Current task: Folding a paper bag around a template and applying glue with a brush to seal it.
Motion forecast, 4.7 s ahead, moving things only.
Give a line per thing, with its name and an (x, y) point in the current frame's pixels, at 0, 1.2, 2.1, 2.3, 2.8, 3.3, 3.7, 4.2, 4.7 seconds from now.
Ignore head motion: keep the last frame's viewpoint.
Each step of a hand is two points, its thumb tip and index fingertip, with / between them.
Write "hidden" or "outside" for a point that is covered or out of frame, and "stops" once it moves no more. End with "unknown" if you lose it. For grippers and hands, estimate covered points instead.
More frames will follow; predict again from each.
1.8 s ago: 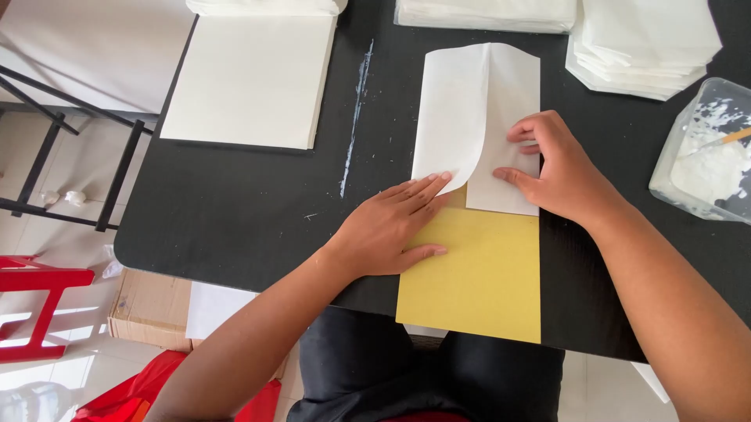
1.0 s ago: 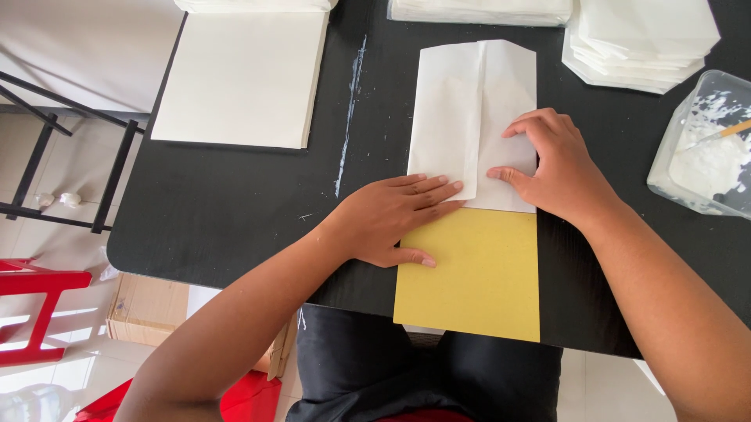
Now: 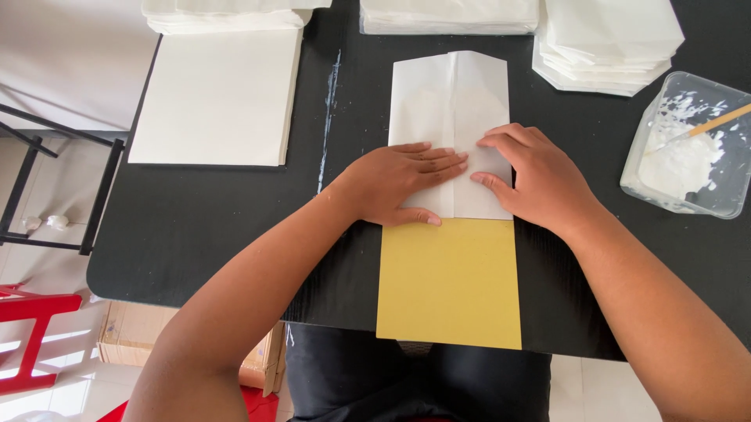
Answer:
left hand: (445, 226)/(466, 167) (463, 210)/(472, 143) (471, 123)/(466, 83) (471, 100)/(468, 59) (471, 233)/(463, 167) (448, 200)/(449, 157) (452, 216)/(459, 172) (450, 222)/(455, 182) (458, 256)/(451, 182)
right hand: (482, 176)/(483, 148) (487, 168)/(489, 151) (486, 172)/(484, 149) (482, 170)/(485, 148) (485, 167)/(488, 154) (486, 166)/(487, 152) (484, 165)/(485, 153) (443, 133)/(439, 96) (433, 95)/(435, 63)

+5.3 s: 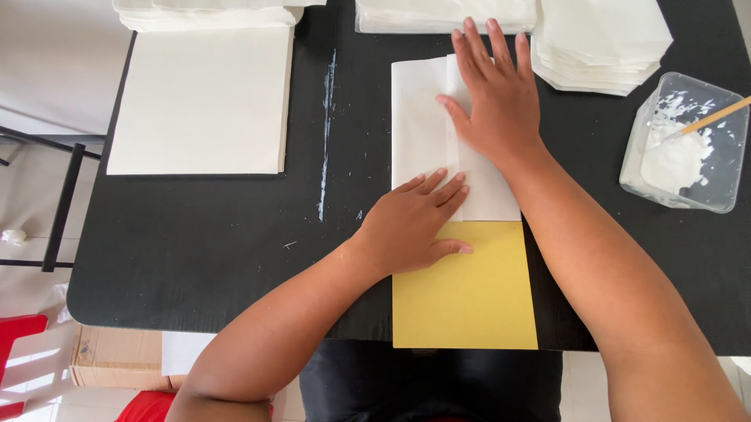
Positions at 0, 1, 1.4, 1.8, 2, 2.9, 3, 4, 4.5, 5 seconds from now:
left hand: (469, 250)/(466, 188) (463, 190)/(468, 163) (465, 144)/(466, 108) (479, 111)/(466, 68) (472, 172)/(472, 133) (447, 125)/(441, 97) (444, 134)/(439, 109) (432, 125)/(421, 92) (430, 118)/(430, 73) (425, 122)/(428, 101)
right hand: (439, 95)/(454, 33) (529, 121)/(489, 130) (465, 202)/(458, 175) (472, 187)/(460, 174) (490, 172)/(470, 163) (498, 141)/(498, 119) (500, 141)/(497, 114) (482, 121)/(487, 93) (490, 111)/(497, 85) (489, 121)/(497, 86)

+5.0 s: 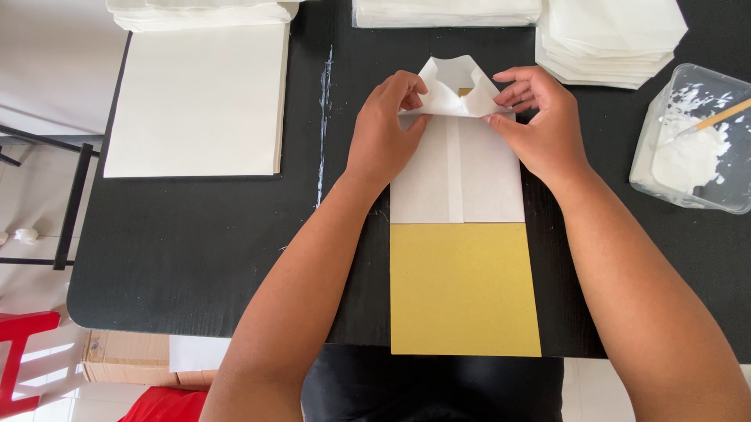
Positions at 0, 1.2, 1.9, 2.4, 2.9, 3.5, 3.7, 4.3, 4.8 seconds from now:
left hand: (420, 119)/(423, 97) (443, 146)/(446, 107) (451, 149)/(458, 141) (463, 150)/(451, 144) (459, 135)/(455, 140) (465, 116)/(459, 131) (453, 122)/(468, 99) (452, 159)/(464, 148) (462, 167)/(472, 154)
right hand: (487, 117)/(495, 80) (493, 146)/(481, 119) (489, 138)/(490, 127) (486, 151)/(491, 128) (477, 180)/(478, 120) (477, 183)/(482, 117) (480, 184)/(488, 120) (466, 197)/(468, 133) (467, 189)/(462, 146)

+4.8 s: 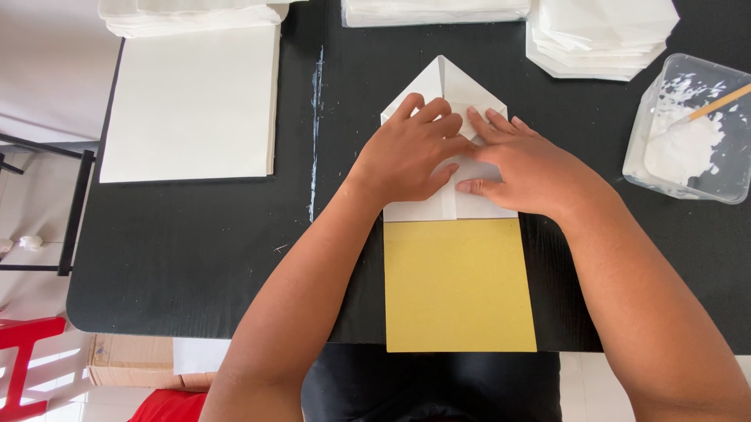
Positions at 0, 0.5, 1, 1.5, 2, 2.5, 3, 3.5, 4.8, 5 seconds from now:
white paper bag: (448, 141) (448, 141) (446, 141) (446, 141) (445, 140) (446, 141) (447, 141) (447, 139) (450, 182) (451, 182)
yellow cardboard template: (456, 282) (456, 282) (456, 282) (456, 282) (456, 282) (456, 282) (456, 282) (454, 284) (465, 334) (465, 334)
left hand: (454, 164)/(463, 151) (446, 152)/(439, 106) (441, 147)/(445, 110) (452, 149)/(449, 109) (468, 174)/(459, 131) (459, 148)/(447, 101) (412, 115)/(397, 111) (415, 124)/(395, 90) (484, 188)/(469, 143) (497, 205)/(469, 141)
right hand: (459, 186)/(454, 143) (456, 195)/(452, 155) (455, 191)/(454, 151) (469, 186)/(464, 147) (482, 161)/(469, 125) (473, 152)/(459, 118) (473, 125)/(479, 86) (472, 114)/(487, 75) (474, 140)/(471, 115) (455, 136)/(442, 96)

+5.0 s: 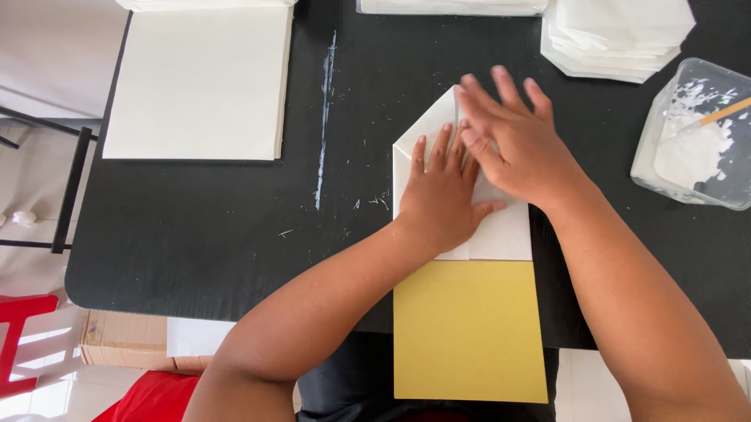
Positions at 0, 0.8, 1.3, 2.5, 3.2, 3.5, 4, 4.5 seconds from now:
left hand: (504, 202)/(479, 137) (506, 184)/(483, 128) (441, 119)/(446, 85) (464, 131)/(460, 81) (461, 189)/(461, 162) (447, 205)/(454, 178) (454, 197)/(463, 177) (445, 202)/(456, 189)
right hand: (468, 129)/(456, 89) (473, 103)/(452, 85) (472, 121)/(463, 95) (511, 137)/(506, 97) (494, 160)/(493, 116) (477, 200)/(471, 167) (469, 196)/(470, 174) (467, 205)/(464, 189)

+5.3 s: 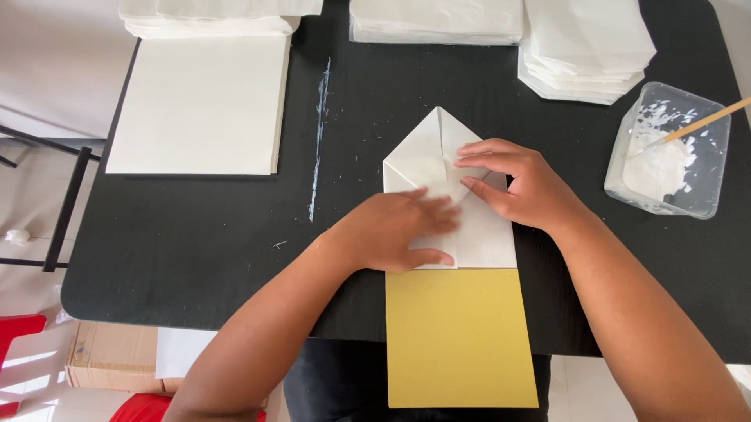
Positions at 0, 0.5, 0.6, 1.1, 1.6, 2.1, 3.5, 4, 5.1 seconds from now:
left hand: (452, 263)/(454, 226) (438, 230)/(448, 206) (420, 201)/(430, 174) (433, 201)/(436, 182) (437, 205)/(438, 184) (443, 201)/(444, 185) (439, 190)/(443, 177) (436, 186)/(437, 173) (425, 177)/(430, 168)
right hand: (463, 183)/(455, 168) (467, 195)/(456, 166) (474, 193)/(466, 167) (466, 192)/(466, 175) (467, 191)/(466, 175) (464, 195)/(463, 180) (466, 182)/(464, 181) (464, 179)/(464, 179) (466, 166)/(462, 167)

